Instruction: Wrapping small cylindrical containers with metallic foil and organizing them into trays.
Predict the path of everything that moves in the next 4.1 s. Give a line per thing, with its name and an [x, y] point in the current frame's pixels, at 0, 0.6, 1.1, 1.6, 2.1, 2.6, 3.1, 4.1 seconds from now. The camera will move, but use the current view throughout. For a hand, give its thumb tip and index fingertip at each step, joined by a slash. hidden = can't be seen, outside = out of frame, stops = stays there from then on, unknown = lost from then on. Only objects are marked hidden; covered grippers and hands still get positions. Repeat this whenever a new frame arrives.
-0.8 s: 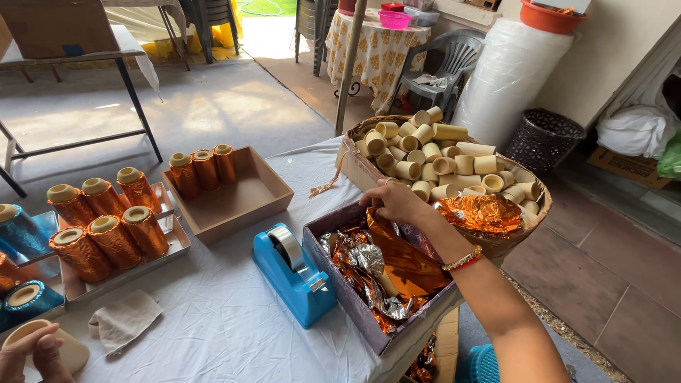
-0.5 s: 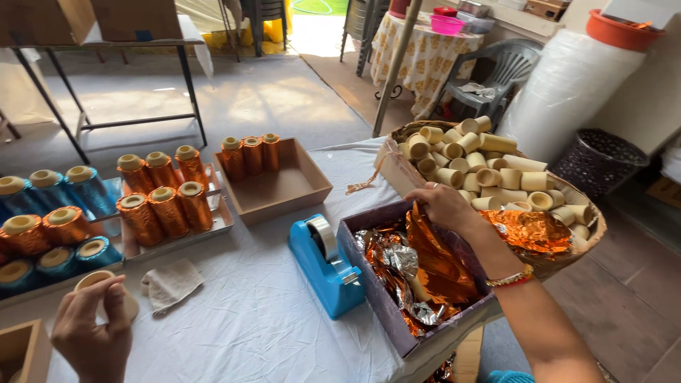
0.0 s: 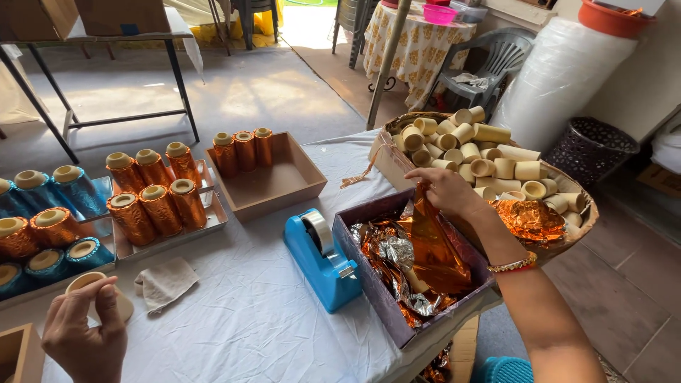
orange and silver foil sheet: [434, 240] [416, 209] [135, 307] [168, 348] [148, 302] [123, 367] stops
left hand: [106, 290]/[108, 288] [114, 285]/[118, 284] [91, 286]/[120, 266] [116, 312]/[128, 261] [147, 305]/[146, 306] outside outside outside
right hand: [426, 189]/[409, 174] [412, 169]/[398, 151] [164, 280]/[114, 293] [134, 269]/[105, 258] [172, 340]/[155, 340] [200, 339]/[180, 325] [208, 344]/[192, 316] [206, 339]/[190, 313]

